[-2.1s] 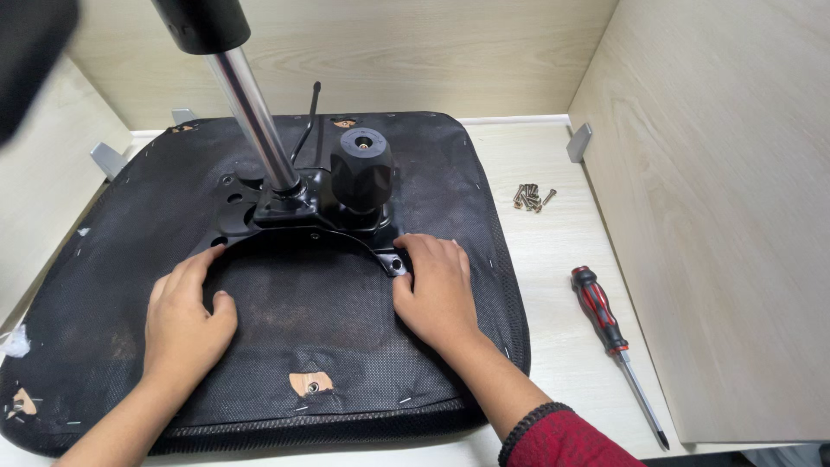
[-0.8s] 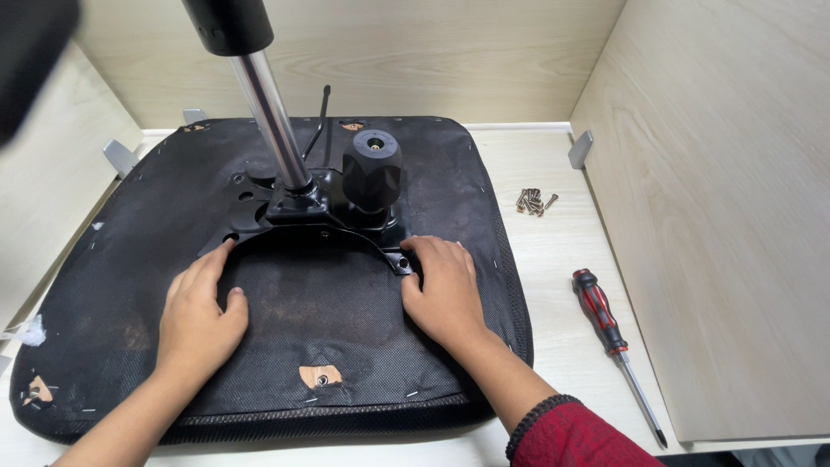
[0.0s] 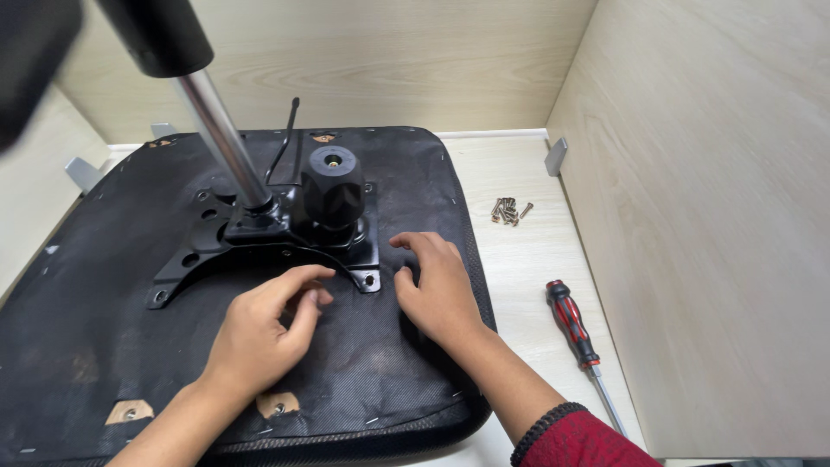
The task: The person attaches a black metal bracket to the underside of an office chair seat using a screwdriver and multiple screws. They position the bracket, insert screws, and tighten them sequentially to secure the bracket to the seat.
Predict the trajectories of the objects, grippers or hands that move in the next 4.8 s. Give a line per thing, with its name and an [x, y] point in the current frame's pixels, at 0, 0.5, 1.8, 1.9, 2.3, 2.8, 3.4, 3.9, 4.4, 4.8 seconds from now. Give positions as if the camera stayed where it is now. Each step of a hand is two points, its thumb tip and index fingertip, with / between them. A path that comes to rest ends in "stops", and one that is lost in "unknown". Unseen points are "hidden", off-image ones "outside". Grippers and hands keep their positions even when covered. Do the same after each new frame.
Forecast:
small metal screw: hidden hidden [519, 210] [521, 211] [489, 213] [409, 245] [364, 277] [361, 279] [363, 278] [373, 278]
left hand: [314, 295]/[328, 269] [405, 266]/[426, 234] [405, 251]/[419, 230] [395, 254]/[408, 229] [332, 272]/[335, 244] [350, 299]/[358, 276] [348, 301]/[357, 279] [348, 302]/[357, 277] [350, 301]/[359, 276] [369, 290]/[366, 279]
right hand: [406, 271]/[397, 242] [473, 224]/[461, 212] [519, 223]/[520, 220] [519, 222]/[520, 220] [489, 218]/[489, 214] [411, 245]/[409, 239] [370, 274]/[376, 276] [369, 278]/[375, 276] [370, 277]/[374, 274] [398, 262]/[397, 258]

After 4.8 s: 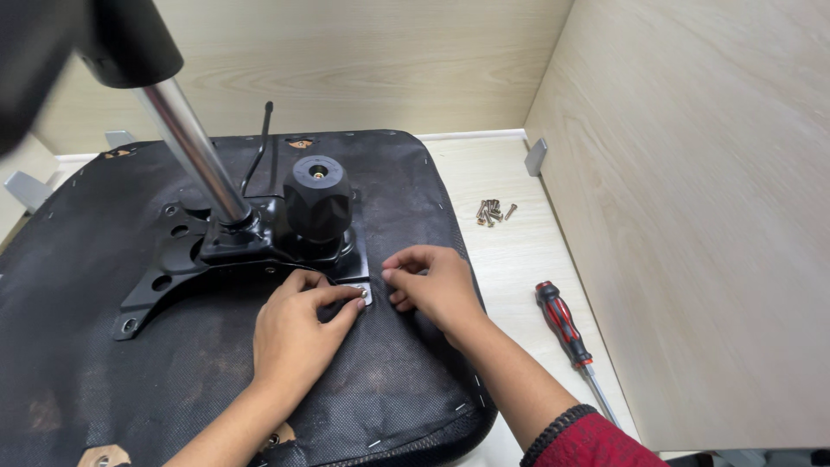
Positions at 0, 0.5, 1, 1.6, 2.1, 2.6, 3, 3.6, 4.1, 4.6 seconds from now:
red and black screwdriver: [580, 358] [578, 355] [576, 352] [527, 289] [447, 237] [422, 209] [424, 211] [427, 233] [428, 218] [442, 224]
left hand: [360, 305]/[356, 293] [335, 287]/[334, 266] [324, 292]/[326, 268] [332, 300]/[334, 277] [341, 308]/[351, 290] [341, 317]/[353, 289] [347, 321]/[359, 287] [345, 325]/[352, 295] stops
right hand: [389, 274]/[387, 269] [520, 269]/[521, 259] [550, 308]/[550, 281] [505, 219]/[519, 200] [466, 151]/[471, 147] [455, 138]/[482, 125] [468, 148]/[490, 138] [457, 168]/[479, 146] [467, 163]/[502, 147] [488, 164]/[526, 152]

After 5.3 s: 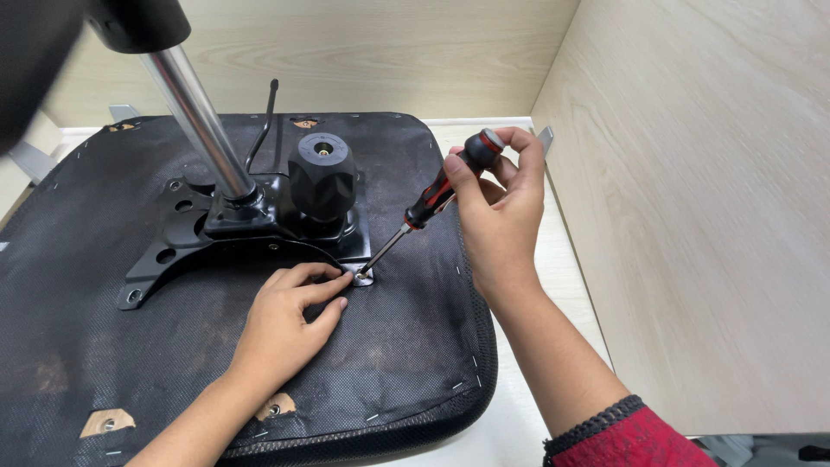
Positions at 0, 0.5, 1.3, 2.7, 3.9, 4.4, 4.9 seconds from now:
red and black screwdriver: [419, 215] [374, 212] [342, 212] [347, 214] [339, 216] [343, 215] [346, 214]
left hand: [342, 301]/[350, 277] [341, 295]/[348, 272] [327, 191]/[335, 168] [348, 211]/[343, 181] [339, 222]/[335, 191] [342, 223]/[332, 181] [341, 214]/[348, 188]
right hand: [452, 158]/[486, 138] [363, 175]/[383, 98] [291, 186]/[319, 102] [302, 187]/[321, 140] [307, 215]/[324, 144] [314, 198]/[324, 145] [321, 194]/[316, 135]

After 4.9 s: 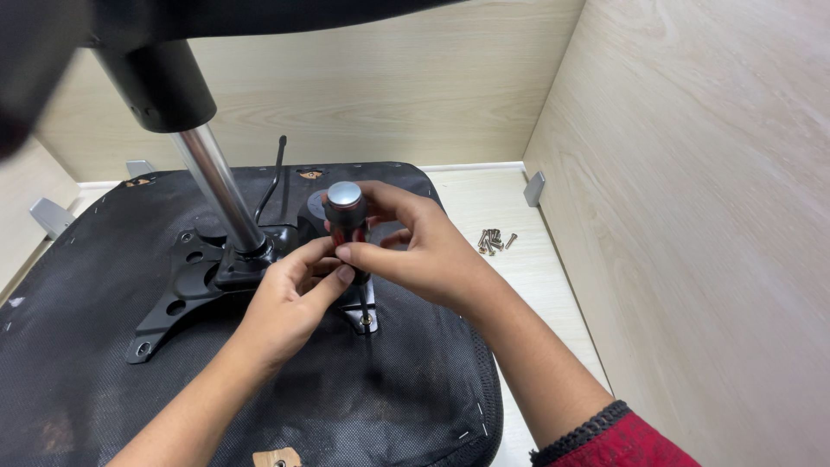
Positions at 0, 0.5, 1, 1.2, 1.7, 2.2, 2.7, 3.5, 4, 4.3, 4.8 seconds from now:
left hand: [351, 268]/[357, 241] [358, 276]/[356, 253] [364, 275]/[358, 246] [370, 273]/[368, 246] [312, 279]/[333, 257] [335, 324]/[342, 297] [342, 340]/[351, 310] [337, 345]/[351, 301] stops
right hand: [335, 255]/[331, 199] [332, 274]/[337, 209] [328, 269]/[356, 212] [356, 277]/[346, 199] [326, 268]/[349, 214] [347, 254]/[338, 205] [349, 218]/[335, 164] [352, 213]/[347, 168] [338, 213]/[353, 175] [349, 231]/[351, 179] [325, 232]/[363, 207]

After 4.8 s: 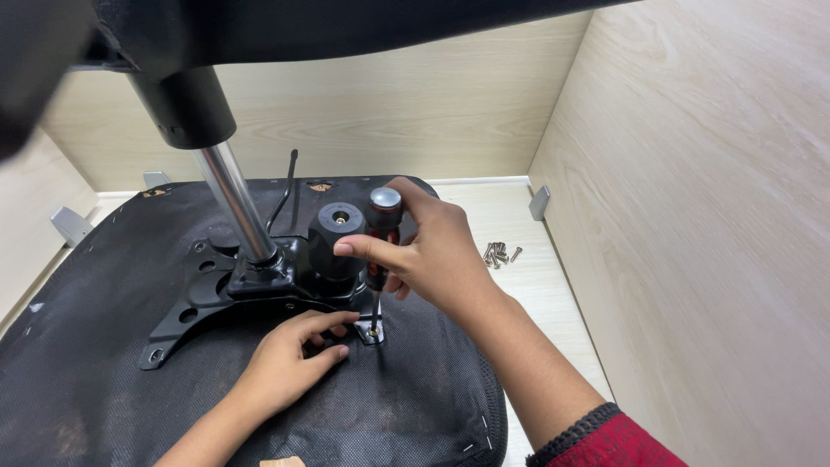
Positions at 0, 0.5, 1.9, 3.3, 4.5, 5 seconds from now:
red and black screwdriver: [377, 276] [382, 276] [508, 236] [502, 321] stops
small metal screw: hidden hidden hidden hidden [494, 258] [375, 308]
left hand: [345, 355]/[357, 313] [348, 354]/[361, 322] [343, 318]/[350, 306] [375, 296]/[383, 281] [361, 304]/[372, 293] [283, 319]/[284, 298]
right hand: [336, 245]/[372, 220] [356, 240]/[392, 214] [549, 258]/[546, 243] [512, 273]/[512, 256] [497, 258]/[496, 253] [381, 304]/[382, 305]

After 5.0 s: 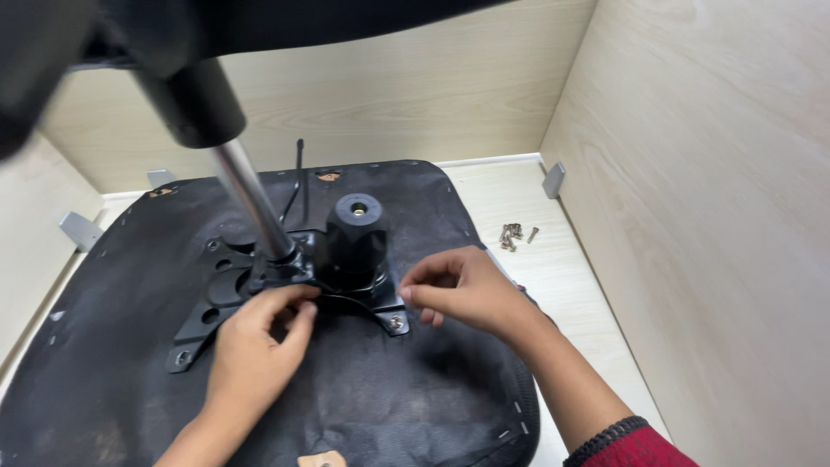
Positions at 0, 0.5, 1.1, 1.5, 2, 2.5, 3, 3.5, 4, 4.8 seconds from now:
small metal screw: [402, 296] [250, 326] [188, 340] [186, 345] [190, 357] [189, 358] [191, 360] [189, 364] [182, 360] [189, 359]
left hand: [310, 311]/[309, 290] [169, 370]/[121, 331] [188, 382]/[166, 338] [183, 380]/[169, 340] [174, 377]/[165, 341] [173, 377]/[168, 353] [178, 374]/[170, 354] [181, 375]/[170, 358] [191, 371]/[176, 352] [194, 383]/[182, 358]
right hand: [408, 291]/[408, 292] [239, 330]/[240, 330] [167, 337]/[172, 330] [166, 342]/[168, 334] [163, 349]/[171, 345] [164, 351]/[169, 344] [168, 359]/[175, 352] [170, 362]/[174, 356] [157, 358]/[169, 349] [219, 336]/[207, 319]

